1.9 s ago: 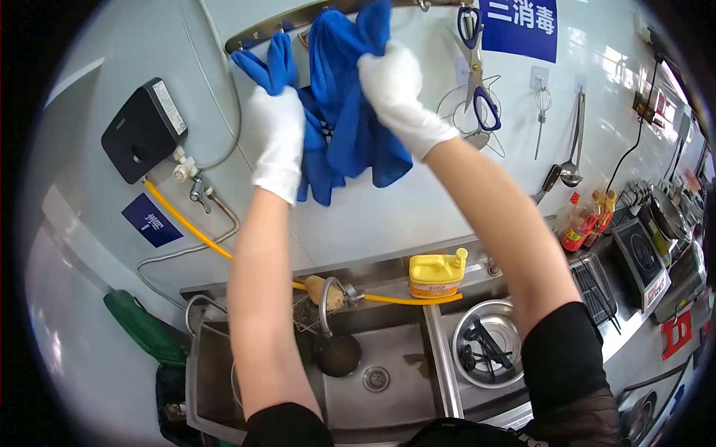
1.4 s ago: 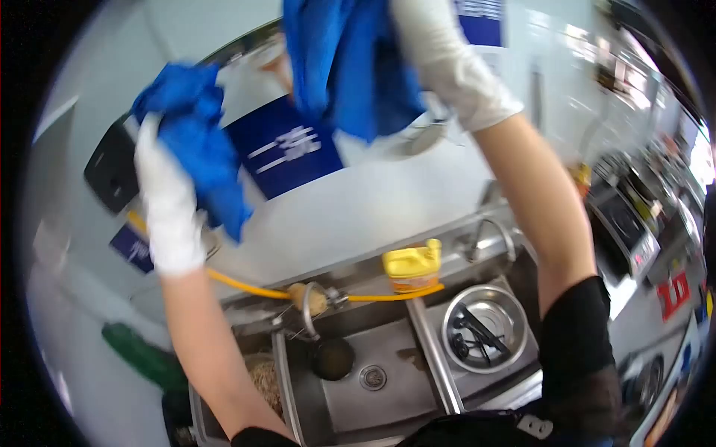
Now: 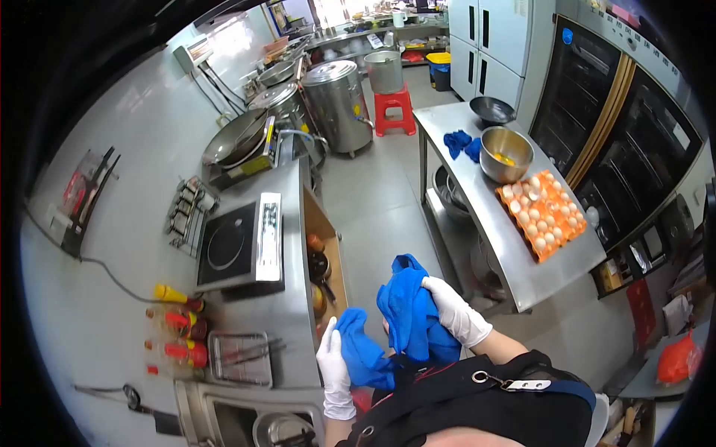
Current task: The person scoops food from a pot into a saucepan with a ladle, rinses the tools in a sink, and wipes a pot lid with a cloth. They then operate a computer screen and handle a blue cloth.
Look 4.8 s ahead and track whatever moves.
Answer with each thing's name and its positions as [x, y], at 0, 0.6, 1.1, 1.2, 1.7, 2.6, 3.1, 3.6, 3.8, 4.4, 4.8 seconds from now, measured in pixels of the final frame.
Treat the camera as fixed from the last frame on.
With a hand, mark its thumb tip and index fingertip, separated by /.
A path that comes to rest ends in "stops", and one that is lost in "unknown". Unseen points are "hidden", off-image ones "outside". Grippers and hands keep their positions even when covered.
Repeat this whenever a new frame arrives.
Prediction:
blue cloth: [362, 352] [348, 143] [326, 89] [323, 82] [314, 46] [309, 43] [310, 44] [309, 43] [308, 46] [309, 44] [310, 40]
blue cloth: [414, 313] [410, 150] [366, 91] [358, 82] [331, 54] [333, 72] stops
left hand: [336, 331]/[336, 319] [333, 128]/[340, 129] [314, 82]/[318, 83] [312, 75]/[317, 76] [307, 43]/[304, 44] [305, 42]/[301, 45] [303, 40]/[304, 42] [295, 48]/[295, 51] [297, 61]/[295, 65] [316, 63]/[316, 65] [295, 57]/[298, 57]
right hand: [417, 278]/[404, 284] [411, 112]/[406, 113] [368, 69]/[364, 72] [360, 61]/[356, 65] [330, 41]/[330, 43] [311, 38]/[310, 40] [313, 34]/[306, 41] [311, 32]/[310, 35] [306, 29]/[304, 32] stops

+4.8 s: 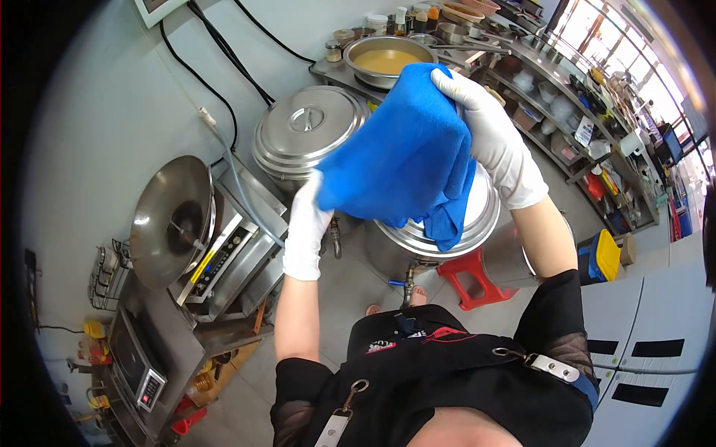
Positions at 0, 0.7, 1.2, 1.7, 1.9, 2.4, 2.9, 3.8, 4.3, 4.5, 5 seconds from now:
blue cloth: [401, 154] [404, 142] [369, 114] [354, 94] [352, 104] [360, 133] [365, 142] [387, 151] stops
blue cloth: hidden hidden hidden hidden hidden hidden hidden hidden [464, 160] [475, 144] [468, 165]
left hand: [308, 174]/[335, 162] [314, 163]/[323, 150] [293, 105]/[287, 86] [275, 75]/[276, 63] [281, 82]/[281, 75] [308, 131]/[304, 132] [332, 155]/[329, 155] [377, 176]/[380, 170] [424, 164]/[421, 163] [443, 158]/[430, 139] [453, 113]/[461, 115]
right hand: [438, 74]/[416, 75] [442, 96]/[434, 96] [446, 69]/[437, 66] [437, 71]/[436, 65] [437, 74]/[439, 71] [419, 88]/[413, 86] [406, 100]/[403, 98] [447, 131]/[438, 124] [471, 136]/[470, 136] [486, 102]/[482, 106] [505, 174]/[475, 168]

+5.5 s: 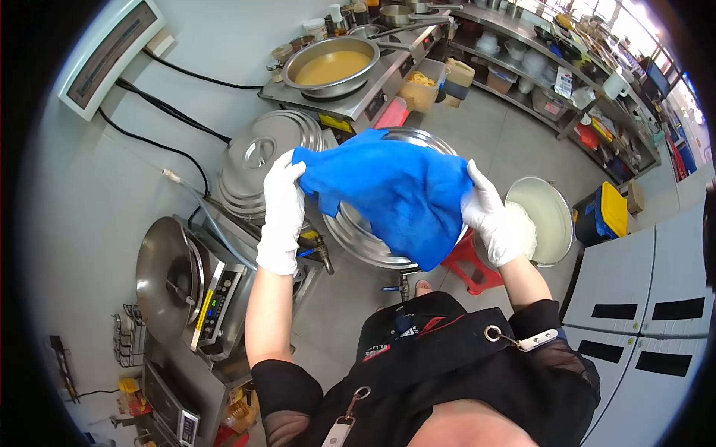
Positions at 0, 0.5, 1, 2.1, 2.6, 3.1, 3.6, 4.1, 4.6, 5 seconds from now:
blue cloth: [392, 192] [384, 146] [412, 91] [426, 96] [425, 98] [415, 123] [415, 135] stops
blue cloth: hidden [383, 200] [383, 200] [383, 200] [383, 200] [383, 200] [383, 200] [391, 196] [373, 165] [353, 216]
left hand: [301, 163]/[302, 149] [297, 129]/[300, 113] [317, 52]/[315, 54] [368, 75]/[371, 69] [370, 78]/[373, 76] [368, 115]/[370, 113] [372, 128]/[376, 125] [398, 176]/[390, 171] [362, 144]/[364, 142] [337, 172]/[343, 163]
right hand: [455, 177]/[433, 171] [478, 124]/[464, 101] [509, 66]/[501, 62] [484, 99]/[483, 97] [479, 93]/[474, 90] [466, 133]/[461, 128] [459, 166]/[456, 152] [444, 189]/[444, 181] [414, 172]/[416, 158] [388, 185]/[374, 174]

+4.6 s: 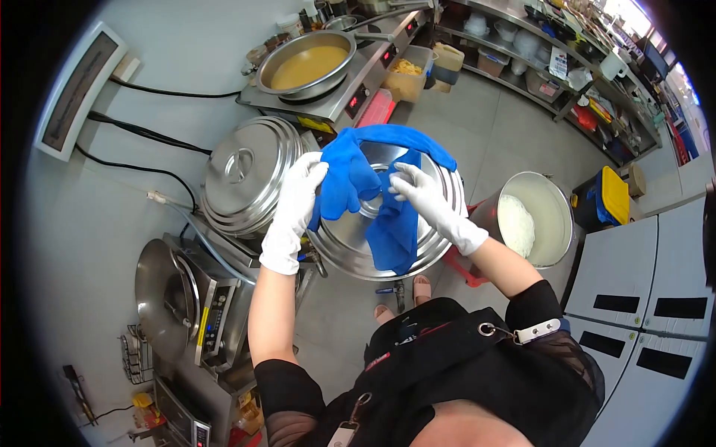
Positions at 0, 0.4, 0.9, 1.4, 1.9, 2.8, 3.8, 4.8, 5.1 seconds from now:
blue cloth: [348, 179] [327, 242] [295, 246] [240, 278] [280, 298] [315, 282] [306, 244] [320, 286] [344, 269]
left hand: [327, 167]/[331, 162] [297, 208]/[304, 195] [225, 225]/[227, 208] [217, 244]/[223, 231] [228, 311]/[237, 298] [249, 306]/[256, 314] [220, 243]/[221, 220] [243, 245]/[242, 239] [291, 229]/[289, 227]
right hand: [390, 188]/[393, 169] [355, 215]/[341, 202] [346, 236]/[344, 236] [342, 245]/[345, 241] [331, 260]/[325, 263] [385, 253]/[380, 249] [408, 221]/[400, 205] [391, 304]/[396, 305] [412, 285]/[415, 287]

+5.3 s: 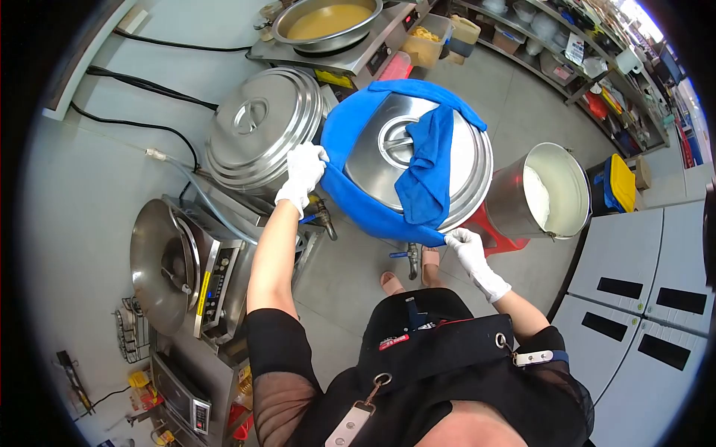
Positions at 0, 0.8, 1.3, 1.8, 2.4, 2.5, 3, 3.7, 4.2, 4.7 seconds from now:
blue cloth: [375, 215] [381, 216] [370, 209] [379, 212] [390, 216] stops
blue cloth: [427, 168] [427, 168] [427, 169] [536, 139] [587, 172] [578, 172] [543, 185] [490, 179] [434, 195] [440, 167]
left hand: [324, 166]/[324, 164] [394, 212]/[388, 196] [419, 228]/[392, 193] [431, 205]/[392, 174] [388, 187]/[349, 169] [389, 188]/[350, 169] [385, 187]/[348, 168] [455, 123]/[466, 123] [361, 151]/[384, 147] [367, 189]/[364, 144]
right hand: [446, 238]/[447, 242] [453, 223]/[452, 222] [446, 154]/[443, 147] [599, 118]/[596, 106] [655, 161]/[644, 134] [647, 154]/[635, 133] [619, 158]/[603, 137] [559, 236]/[549, 210] [564, 240]/[529, 217] [559, 204]/[545, 192]

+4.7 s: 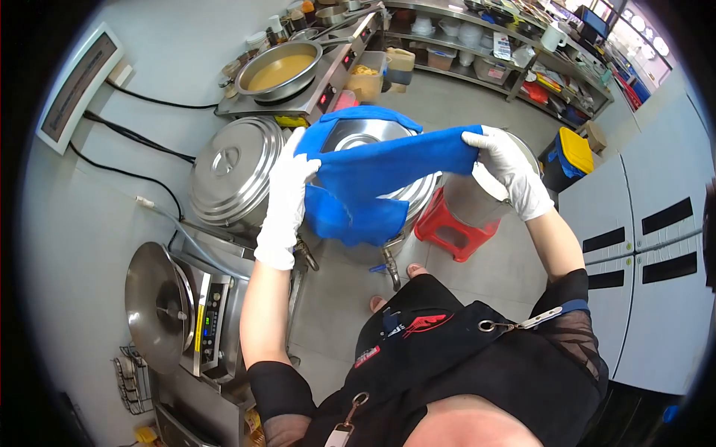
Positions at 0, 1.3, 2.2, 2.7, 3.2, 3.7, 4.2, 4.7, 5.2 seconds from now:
blue cloth: [386, 164] [419, 113] [435, 175] [417, 179] stops
left hand: [320, 163]/[314, 137] [389, 112]/[385, 116] [418, 203]/[415, 206] [400, 202]/[393, 203] [413, 195]/[401, 179] [437, 200]/[416, 177] [504, 193]/[499, 189] [614, 253]/[606, 246] [664, 289]/[664, 286]
right hand: [466, 135]/[456, 135] [464, 72]/[462, 74] [436, 124]/[438, 124] [412, 125]/[415, 122] [420, 130]/[419, 120] [423, 152]/[416, 129] [455, 127]/[453, 119] [535, 162]/[534, 158] [562, 227]/[560, 225]

